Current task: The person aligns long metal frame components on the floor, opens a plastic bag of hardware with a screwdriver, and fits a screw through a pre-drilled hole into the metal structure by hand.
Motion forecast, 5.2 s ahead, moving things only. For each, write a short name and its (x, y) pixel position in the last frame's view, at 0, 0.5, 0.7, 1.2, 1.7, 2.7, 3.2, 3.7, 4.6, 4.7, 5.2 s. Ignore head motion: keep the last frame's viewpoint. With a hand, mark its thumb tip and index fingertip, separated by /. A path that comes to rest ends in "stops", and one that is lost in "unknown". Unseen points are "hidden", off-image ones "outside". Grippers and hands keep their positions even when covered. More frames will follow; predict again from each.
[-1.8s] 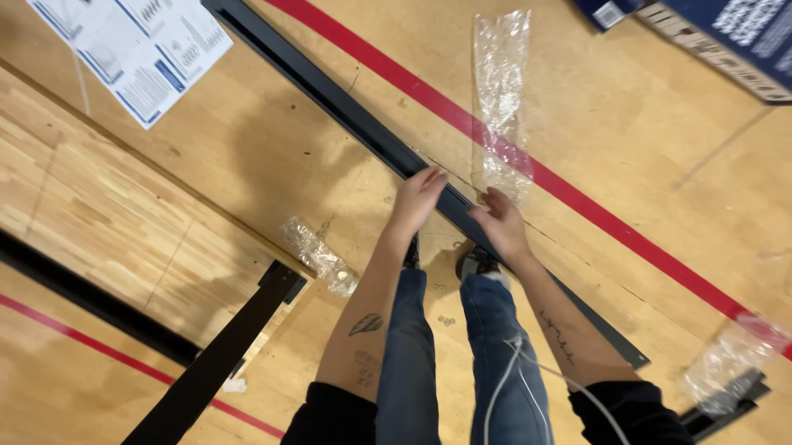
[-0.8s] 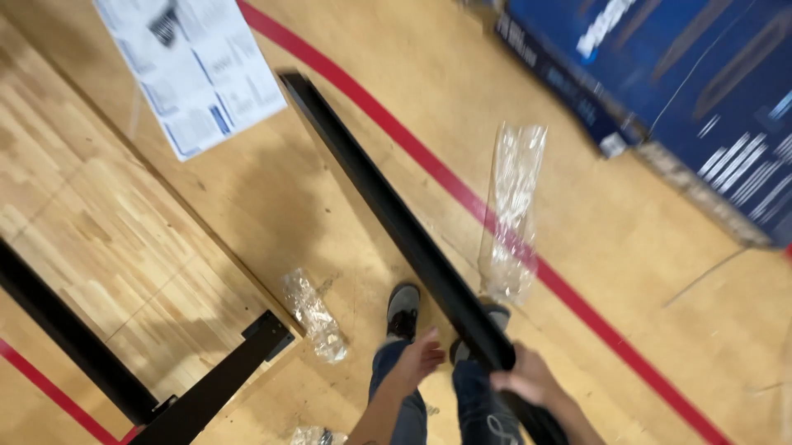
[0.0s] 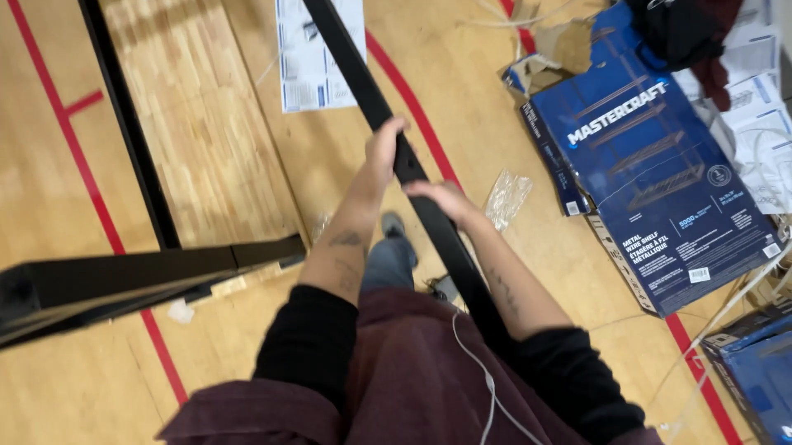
long black metal frame rail: (415, 183) (361, 84) (340, 57) outside outside outside outside outside (264, 38) (260, 48) (264, 59)
left hand: (413, 125)/(404, 133) (336, 24)/(344, 43) (319, 6)/(328, 34) outside outside outside outside outside (259, 52)/(257, 55) (255, 60)/(256, 64) (258, 64)/(265, 70)
right hand: (402, 192)/(415, 199) (359, 95)/(373, 107) (342, 69)/(358, 78) outside outside outside outside outside outside/(246, 10) (245, 6)/(243, 26) (257, 23)/(253, 39)

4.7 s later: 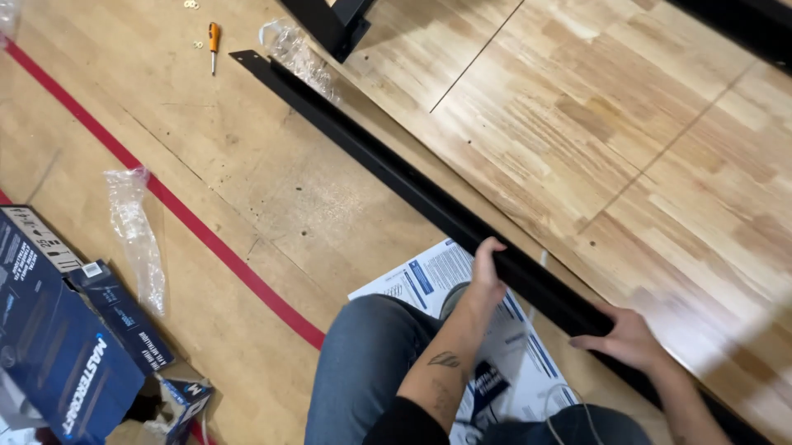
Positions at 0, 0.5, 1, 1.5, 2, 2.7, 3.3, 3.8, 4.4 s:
long black metal frame rail: (526, 278) (536, 272) (536, 252) (543, 244) (576, 230) (540, 242) (527, 238) (555, 238) (540, 254)
left hand: (503, 247)/(506, 242) (516, 247)/(513, 247) (515, 217)/(511, 225) (518, 197)/(508, 210) (545, 193)/(530, 211) (516, 209)/(513, 227) (504, 201)/(495, 223) (529, 204)/(521, 229) (507, 206)/(467, 216)
right hand: (574, 341)/(577, 306) (569, 327)/(579, 297) (574, 300)/(583, 285) (602, 316)/(619, 306) (654, 291)/(667, 287) (614, 307)/(620, 303) (590, 310)/(602, 312) (622, 307)/(640, 311) (593, 313)/(606, 307)

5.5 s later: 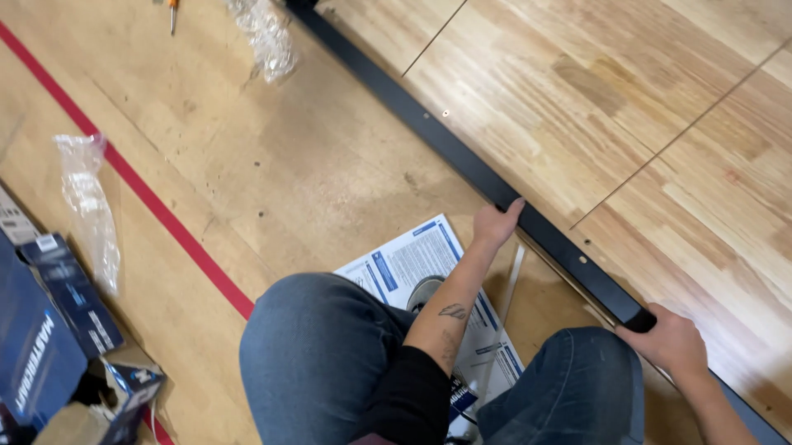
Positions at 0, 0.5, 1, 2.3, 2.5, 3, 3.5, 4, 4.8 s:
long black metal frame rail: (557, 245) (564, 247) (563, 244) (553, 244) (555, 250) (554, 261) (552, 259) (540, 248) (542, 253)
left hand: (524, 197)/(509, 215) (535, 205)/(506, 223) (526, 202)/(508, 218) (512, 203)/(496, 209) (512, 203)/(495, 208) (511, 206)/(503, 224) (523, 205)/(497, 225) (517, 211)/(504, 217) (517, 204)/(501, 206)
right hand: (614, 329)/(636, 330) (622, 328)/(652, 342) (617, 323)/(645, 333) (585, 301)/(606, 274) (589, 313)/(614, 287) (601, 330)/(627, 301) (597, 325)/(620, 303) (592, 327)/(624, 312) (588, 334)/(615, 320)

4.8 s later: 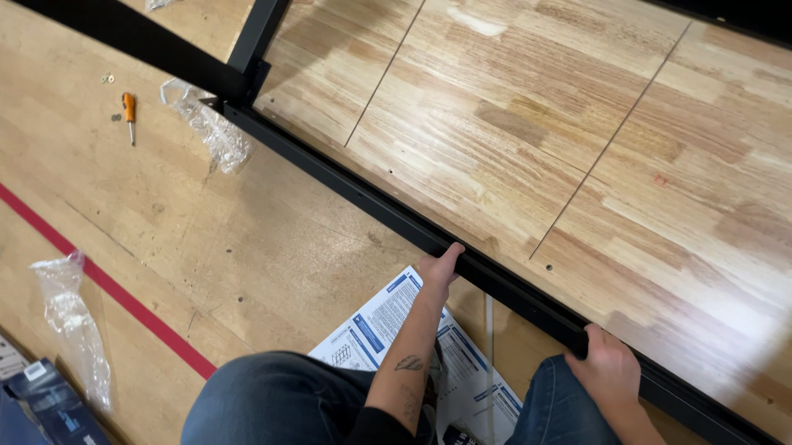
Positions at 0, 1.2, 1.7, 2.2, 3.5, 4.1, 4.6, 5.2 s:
long black metal frame rail: (501, 284) (467, 301) (482, 290) (470, 293) (482, 387) (541, 413) (611, 339) (735, 337)
left hand: (461, 247)/(451, 249) (422, 262)/(421, 271) (438, 246)/(438, 268) (396, 245)/(400, 252) (429, 347)/(428, 336) (504, 349)/(491, 327) (592, 345)/(578, 326) (682, 425)/(653, 395)
right hand: (569, 354)/(589, 335) (538, 376)/(555, 351) (582, 355)/(569, 322) (582, 348)/(581, 353) outside outside outside (706, 400)/(697, 423)

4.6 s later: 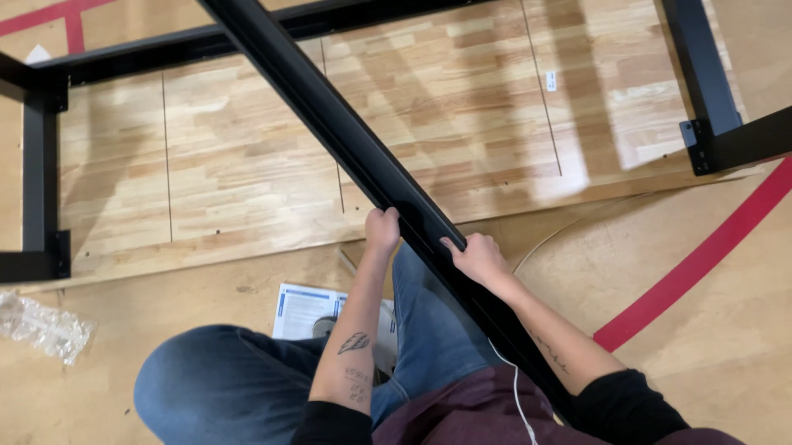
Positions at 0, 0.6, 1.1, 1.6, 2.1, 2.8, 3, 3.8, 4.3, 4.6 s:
long black metal frame rail: (396, 198) (463, 154) (481, 136) (473, 121) (469, 125) (473, 142) (477, 146) (447, 137) (359, 210) (321, 243)
left hand: (398, 213)/(394, 214) (458, 209)/(450, 213) (445, 211)/(444, 218) (394, 197)/(399, 206) (362, 188)/(367, 199) (455, 312)/(440, 319) (482, 337)/(469, 339) (432, 348)/(427, 342) (364, 358)/(367, 355) (353, 352)/(356, 340)
right hand: (444, 243)/(461, 263) (484, 197)/(491, 212) (498, 188)/(505, 201) (477, 203)/(496, 203) (453, 270)/(465, 289) (503, 357)/(523, 356) (503, 373)/(521, 368) (436, 382)/(446, 392) (329, 407)/(363, 404) outside

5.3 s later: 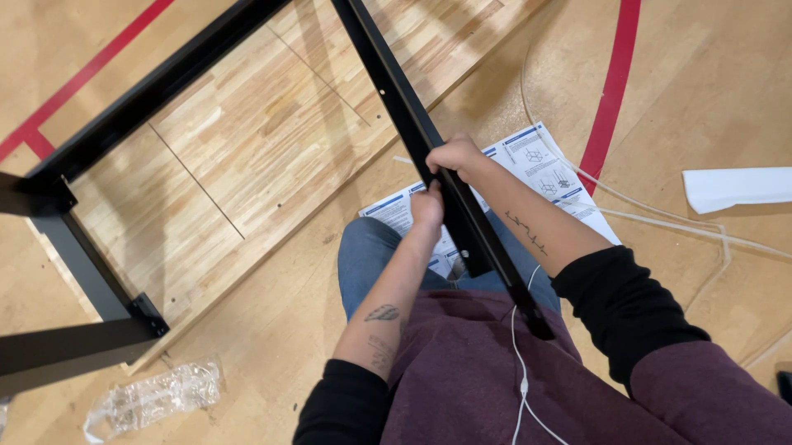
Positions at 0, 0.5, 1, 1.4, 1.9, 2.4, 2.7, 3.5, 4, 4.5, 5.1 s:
long black metal frame rail: (369, 43) (322, 80) (269, 79) (243, 78) (242, 50) (293, 74) (324, 92) (363, 155) (371, 122) (390, 145) (373, 187)
left hand: (440, 180)/(441, 194) (366, 173)/(362, 187) (302, 208)/(320, 215) (299, 249)/(307, 269) (283, 159)/(286, 163) (325, 223)/(322, 223) (333, 251)/(332, 244) (342, 275)/(335, 250) (346, 231)/(353, 222) (323, 303)/(316, 280) (281, 328)/(293, 310)
right hand: (430, 171)/(433, 160) (357, 199)/(370, 188) (308, 188)/(339, 184) (231, 126)/(257, 132) (253, 94)/(265, 103) (294, 139)/(302, 143) (313, 154)/(321, 158) (337, 191)/(349, 199) (363, 94)/(377, 109) (370, 150)/(374, 155) (365, 194)/(368, 199)

